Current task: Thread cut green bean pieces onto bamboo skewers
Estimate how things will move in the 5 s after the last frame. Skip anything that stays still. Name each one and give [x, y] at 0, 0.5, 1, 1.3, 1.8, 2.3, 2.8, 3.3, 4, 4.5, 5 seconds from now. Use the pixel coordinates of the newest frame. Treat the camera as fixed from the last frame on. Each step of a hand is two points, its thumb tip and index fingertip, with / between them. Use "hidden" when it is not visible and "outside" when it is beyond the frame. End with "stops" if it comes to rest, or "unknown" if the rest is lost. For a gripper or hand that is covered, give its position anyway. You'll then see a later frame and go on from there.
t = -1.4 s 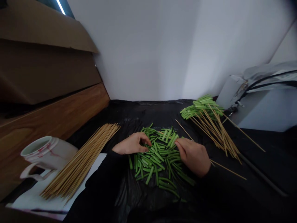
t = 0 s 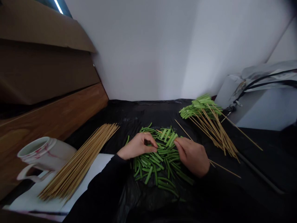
bamboo skewer with green beans: [189, 149] [190, 147] [187, 149] [187, 150] [187, 149] [187, 152] [186, 152] [185, 153] [193, 149] stops
green bean piece: hidden [154, 141] [152, 130] [153, 130] [153, 131] [154, 133] [155, 134] [158, 135] [165, 129] stops
left hand: [158, 150]/[157, 148] [156, 142]/[157, 141] [152, 132]/[153, 129] [152, 133]/[153, 129] [154, 133]/[154, 130] [154, 135]/[154, 133] [155, 137]/[155, 135] [158, 139]/[158, 137] [156, 144]/[156, 144] [150, 143]/[151, 142] [159, 154]/[159, 153]
right hand: [177, 143]/[175, 147] [179, 142]/[175, 143] [176, 145]/[172, 147] [176, 145]/[172, 146] [176, 145]/[172, 147] [176, 147]/[173, 151] [174, 148]/[172, 153] [173, 148]/[170, 152] [179, 142]/[177, 144] stops

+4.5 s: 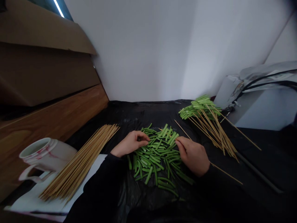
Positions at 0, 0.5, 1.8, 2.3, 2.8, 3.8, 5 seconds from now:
green bean piece: hidden hidden [154, 134] [164, 129] [163, 130] hidden hidden
green bean piece: hidden hidden hidden hidden [156, 145] [153, 132] [154, 134]
left hand: [149, 143]/[151, 143] [159, 155]/[158, 153] [153, 133]/[155, 132] [160, 150]/[156, 148] [159, 147]/[158, 147] [153, 134]/[154, 131] [154, 136]/[153, 134]
right hand: [178, 142]/[175, 143] [177, 142]/[174, 145] [175, 145]/[171, 146] [181, 141]/[177, 141] [180, 142]/[176, 142] [175, 146]/[171, 148] [175, 148]/[171, 150]

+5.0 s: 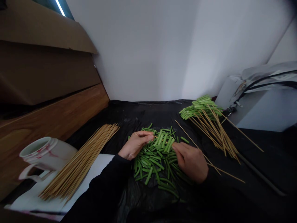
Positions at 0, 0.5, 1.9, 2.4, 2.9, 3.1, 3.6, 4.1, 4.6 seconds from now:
bamboo skewer with green beans: [188, 153] [187, 155] hidden hidden [228, 122] [230, 125] [237, 129] stops
left hand: [154, 136]/[153, 134] [156, 138]/[155, 136] [153, 131]/[153, 128] [154, 133]/[154, 131] [154, 133]/[155, 131] [154, 133]/[154, 131] [152, 131]/[153, 130] [143, 126]/[145, 125] [117, 132]/[116, 133]

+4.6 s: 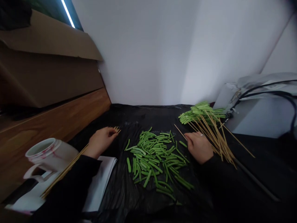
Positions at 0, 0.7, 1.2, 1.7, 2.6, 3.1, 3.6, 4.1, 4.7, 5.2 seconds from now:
small bunch of bamboo skewers: hidden hidden [89, 150] [85, 147] [150, 138] [191, 134] [193, 139] [192, 142] [190, 141] [190, 141]
left hand: [118, 135]/[117, 135] [109, 139]/[108, 136] [104, 146]/[105, 143] [102, 139]/[103, 137] [147, 123]/[146, 116] [152, 129]/[147, 122] [142, 133]/[137, 125] [142, 134]/[141, 127] [142, 134]/[141, 128] [143, 134]/[143, 130]
right hand: [187, 138]/[185, 138] [190, 143]/[191, 144] [189, 142]/[191, 144] [189, 142]/[191, 144] [173, 139]/[166, 144] [194, 140]/[190, 137] [199, 141]/[199, 146] [207, 155]/[206, 155] [183, 140]/[184, 141] [185, 142]/[186, 143]

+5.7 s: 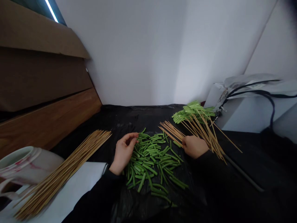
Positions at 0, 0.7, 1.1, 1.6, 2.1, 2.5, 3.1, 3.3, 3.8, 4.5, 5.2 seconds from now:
single bamboo skewer: hidden [181, 145] [179, 131] [174, 125] [188, 150] [190, 152] [188, 152] [188, 152] [183, 153] stops
left hand: [138, 137]/[138, 135] [138, 138]/[139, 136] [141, 138]/[143, 137] [144, 141]/[145, 143] [142, 140]/[141, 140] [151, 152]/[153, 151] [151, 149]/[153, 145] [151, 149]/[151, 148] [141, 139]/[144, 134] [144, 141]/[147, 137] [145, 142]/[148, 138]
right hand: [186, 144]/[185, 146] [185, 146]/[186, 147] [176, 132]/[178, 134] [164, 143]/[167, 151] [169, 146]/[164, 140] [169, 145]/[168, 146] [167, 146]/[167, 148] [167, 145]/[166, 146] [167, 147]/[162, 146] stops

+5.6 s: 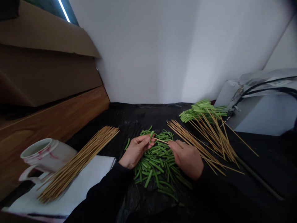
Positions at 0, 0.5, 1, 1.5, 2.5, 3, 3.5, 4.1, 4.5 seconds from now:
single bamboo skewer: [190, 152] [191, 155] [191, 155] [190, 156] [185, 158] [188, 153] [187, 154] [185, 156] [183, 156]
green bean piece: [151, 137] [152, 138] [154, 138] [155, 139] [159, 142] [154, 137] [156, 139] [158, 141] [160, 142]
left hand: [152, 138]/[155, 136] [153, 139]/[156, 138] [154, 141]/[157, 140] [156, 142]/[159, 141] [159, 144]/[161, 146] [154, 140]/[156, 140] [156, 141]/[159, 142] [158, 143]/[160, 145] [160, 144]/[162, 146]
right hand: [173, 147]/[168, 144] [173, 148]/[168, 148] [172, 148]/[169, 152] [171, 149]/[170, 154] [168, 148]/[167, 154] [171, 146]/[170, 150] [172, 147]/[171, 153] stops

